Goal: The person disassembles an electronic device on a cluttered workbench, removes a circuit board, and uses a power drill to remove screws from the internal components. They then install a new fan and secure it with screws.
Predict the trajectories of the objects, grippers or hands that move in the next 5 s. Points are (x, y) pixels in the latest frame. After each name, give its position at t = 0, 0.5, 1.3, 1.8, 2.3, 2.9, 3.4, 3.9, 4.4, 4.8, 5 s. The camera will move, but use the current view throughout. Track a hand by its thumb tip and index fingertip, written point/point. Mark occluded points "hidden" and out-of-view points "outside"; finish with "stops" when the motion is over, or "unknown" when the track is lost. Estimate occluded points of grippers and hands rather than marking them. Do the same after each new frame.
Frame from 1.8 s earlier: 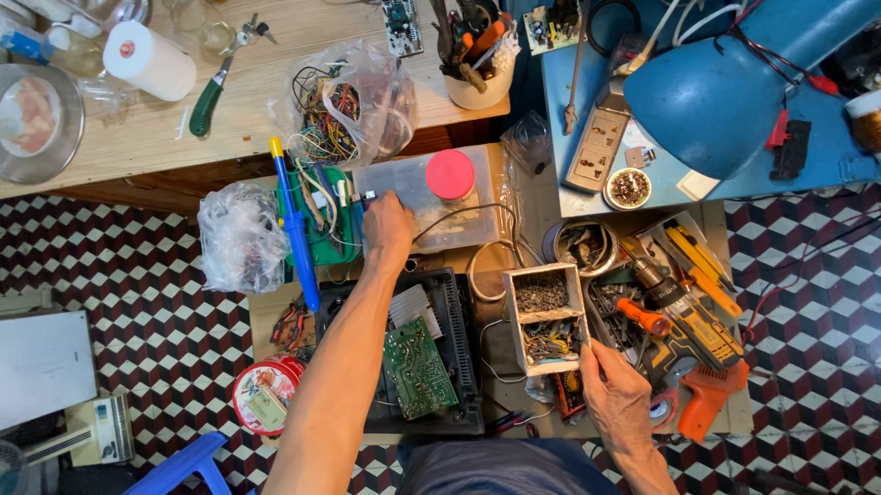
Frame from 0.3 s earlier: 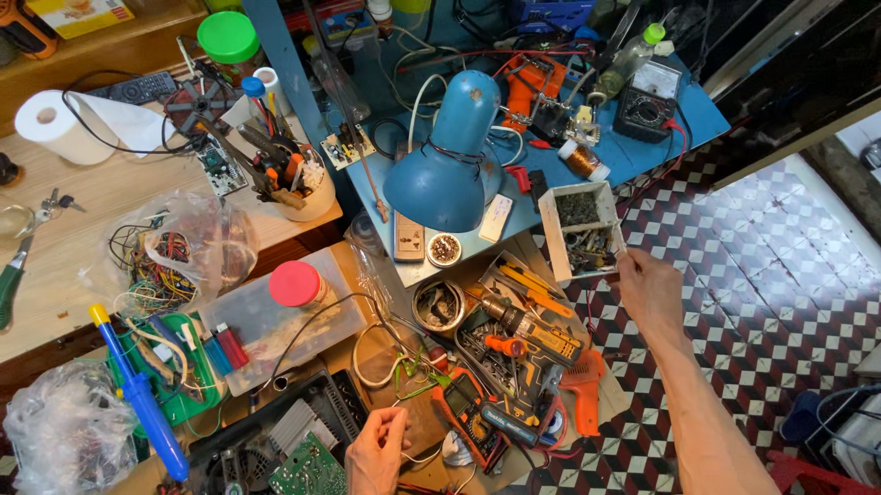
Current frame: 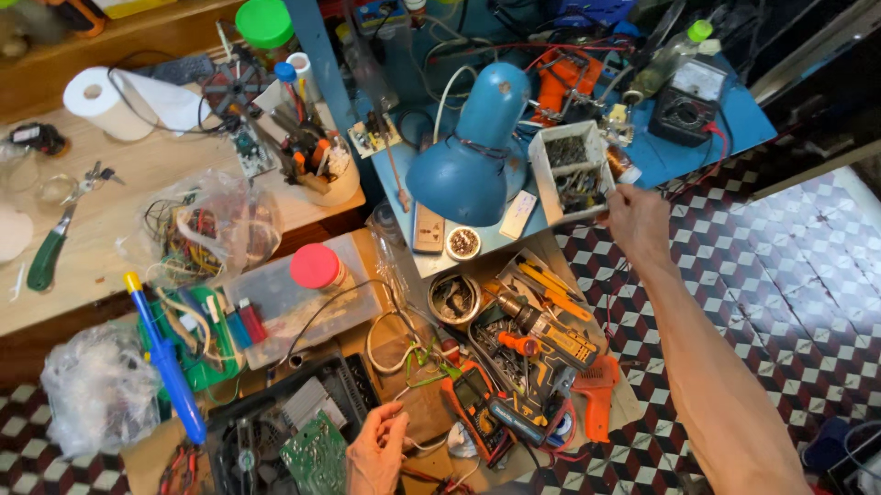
white two-compartment parts box: (573, 172) hidden hidden (511, 179) stops
black appliance housing with fan: (292, 433) (292, 433) (354, 441) (360, 420) (362, 415) (366, 418) (362, 414) (363, 417) (372, 405) (378, 386) (370, 390)
circuit board with heatsink: (317, 440) (317, 440) (317, 440) (317, 440) (317, 440) (317, 440) (317, 440) (317, 440) (317, 440) (376, 391) (374, 387)
orange multimeter: (476, 410) (476, 410) (476, 410) (476, 410) (459, 381) (457, 370) (450, 372) (454, 390) (435, 399) (437, 410) (437, 410)
left hand: (403, 416)/(398, 404) outside outside (278, 479)/(271, 465) (261, 471)/(257, 456) (273, 476)/(277, 465) (263, 473)/(258, 456) (262, 478)/(250, 455) (270, 481)/(263, 461) (276, 480)/(273, 464) (283, 486)/(276, 464)
right hand: (614, 194)/(609, 201) (430, 349)/(432, 353) (426, 413)/(432, 410) (425, 388)/(437, 388) (457, 399)/(459, 385) (447, 369)/(457, 363) (439, 371)/(450, 353) (452, 373)/(458, 361) (436, 399)/(439, 370) (366, 459)/(390, 394) (359, 457)/(386, 387)

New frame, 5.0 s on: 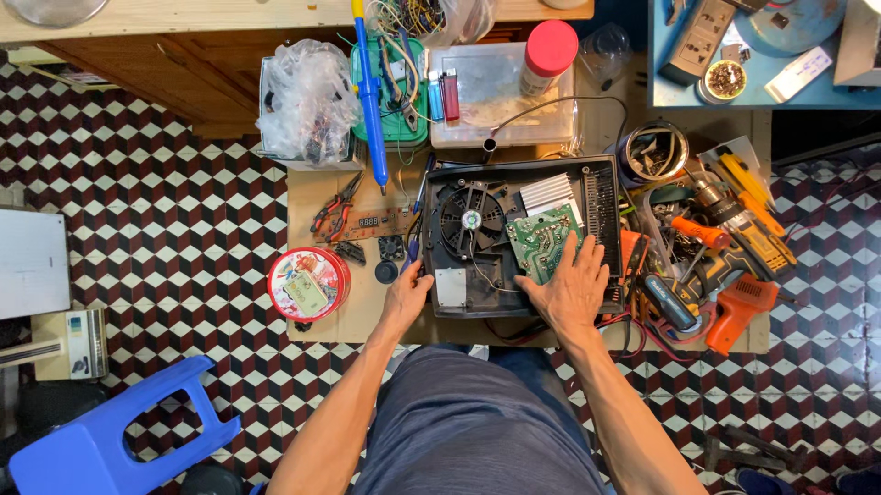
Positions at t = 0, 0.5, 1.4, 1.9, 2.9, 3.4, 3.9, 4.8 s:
circuit board with heatsink: (549, 231) (581, 240) (558, 230) (557, 269) (562, 243) (551, 252) (554, 243) (554, 243)
left hand: (429, 277)/(420, 260) (432, 280)/(424, 265) (426, 278)/(415, 265) (509, 230)/(532, 230) (418, 259)/(411, 245) (508, 266)/(505, 250) (510, 299)/(508, 297) (515, 305)/(513, 296)
right hand: (519, 281)/(577, 232) (578, 278)/(603, 239) (518, 271)/(577, 235) (618, 298)/(565, 272) (601, 274)/(596, 260) (591, 284)/(604, 270) (602, 310)/(601, 305) (598, 320)/(595, 314)

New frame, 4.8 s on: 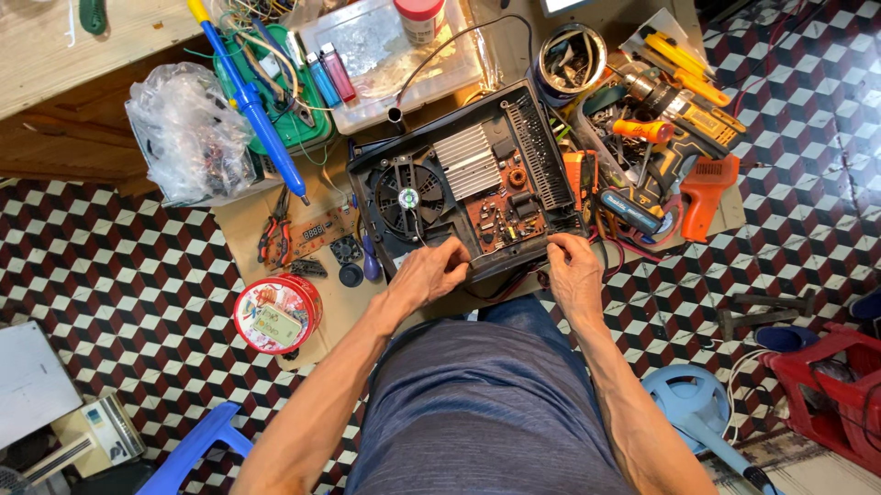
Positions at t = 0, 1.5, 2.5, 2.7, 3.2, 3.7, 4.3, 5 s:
black appliance housing with fan: (464, 190) (470, 190) (488, 209) stops
circuit board with heatsink: (490, 188) (496, 182) (511, 200) stops
left hand: (466, 263)/(463, 254) (465, 199)/(457, 140) (411, 231)/(415, 228) (425, 241)/(430, 245) (456, 255)/(454, 237) (498, 253)/(489, 237) (485, 247)/(472, 230) (445, 305)/(438, 300)
right hand: (552, 246)/(549, 241) (560, 244)/(559, 233) (633, 251)/(605, 271) (657, 222)/(633, 226) (695, 138)/(677, 166) (735, 143)/(716, 168) (664, 187)/(672, 190) (619, 142)/(625, 118)

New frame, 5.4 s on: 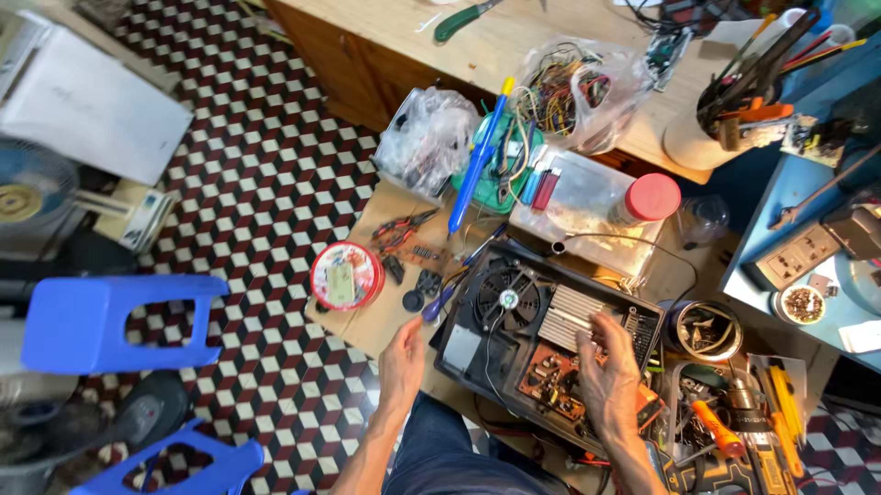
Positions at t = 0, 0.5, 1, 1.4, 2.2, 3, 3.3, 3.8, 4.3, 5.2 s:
blue desoldering pump with yellow tip: (479, 158) (491, 145) (452, 200) (429, 289) (417, 255) stops
blue-handled pliers bunched with cable pieces: (512, 151) (512, 151) (512, 151) (528, 145) (589, 140) (593, 176) stops
left hand: (419, 333)/(418, 317) (482, 217)/(471, 213) (433, 284)/(431, 269) (395, 346)/(387, 331) (451, 200)/(451, 187) (484, 183)/(486, 167) (506, 201)/(508, 165) (506, 200)/(505, 167) (474, 157)/(471, 150) (501, 238)/(502, 247)
right hand: (580, 335)/(594, 316) (526, 232)/(531, 230) (520, 185)/(522, 187) (508, 163)/(530, 173) (574, 163)/(583, 176) (557, 226)/(579, 213) (514, 315)/(535, 301) (523, 322)/(545, 311) (532, 328)/(551, 314) (711, 474)/outside

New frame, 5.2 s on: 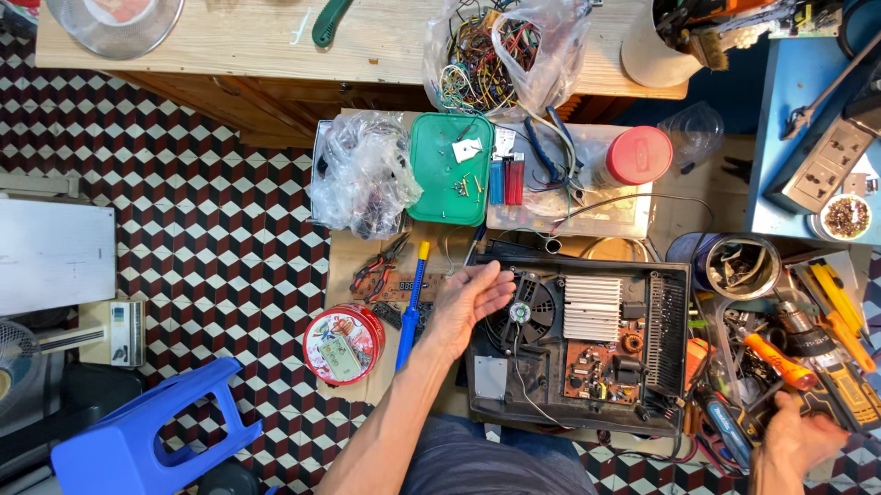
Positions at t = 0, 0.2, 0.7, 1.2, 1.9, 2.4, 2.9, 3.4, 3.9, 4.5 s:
yellow and black cordless drill: (834, 378) (831, 376) outside outside (668, 468) (612, 410) (625, 390) (641, 351) (656, 367) (640, 396)
left hand: (490, 268)/(494, 272) (492, 281)/(500, 280) (493, 300)/(500, 303) (537, 313)/(544, 324) (544, 303)/(556, 314) (567, 325)/(578, 326) (573, 327)/(574, 319) (561, 318)/(556, 295) (552, 304)/(565, 318) (554, 312)/(567, 325)
right hand: (783, 387)/(835, 403) (769, 382)/(785, 382) (817, 452)/(850, 457) outside (608, 472)/(627, 453) (586, 462)/(617, 421) (599, 450)/(615, 440) (609, 410)/(627, 393) (614, 425)/(631, 411) (614, 467)/(633, 424)

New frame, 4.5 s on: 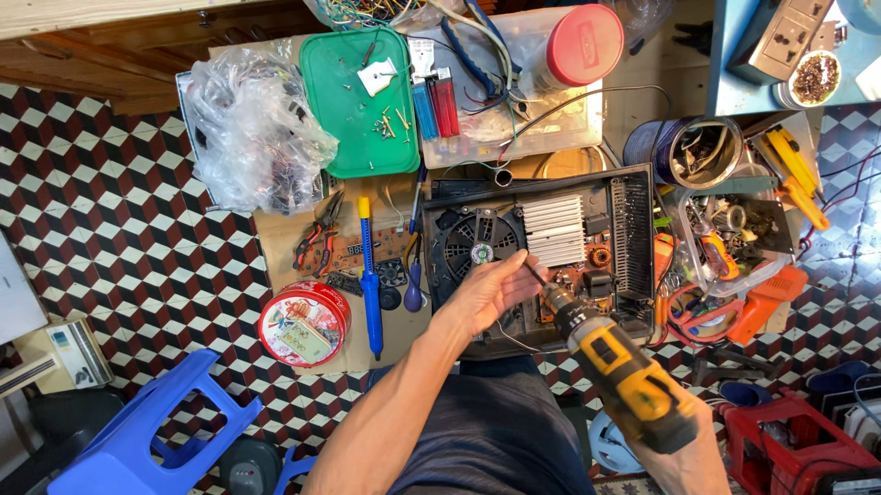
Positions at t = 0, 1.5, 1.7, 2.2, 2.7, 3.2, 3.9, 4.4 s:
yellow and black cordless drill: (628, 375) (629, 319) (624, 306) (603, 271) (609, 268) (617, 262) (616, 313) (603, 325)
left hand: (518, 253)/(534, 261) (527, 241)/(525, 233) (528, 241)/(526, 231) (526, 237)/(532, 231) (528, 239)/(529, 229) (526, 236)/(533, 233) (346, 182)/(328, 167) (363, 169)/(350, 170)
right hand: (603, 404)/(617, 358) (598, 349)/(610, 325) (599, 342)/(609, 312) (586, 307)/(598, 282) (588, 307)/(596, 275) (605, 307)/(615, 276) (575, 354)/(574, 327) (560, 362)/(574, 322)

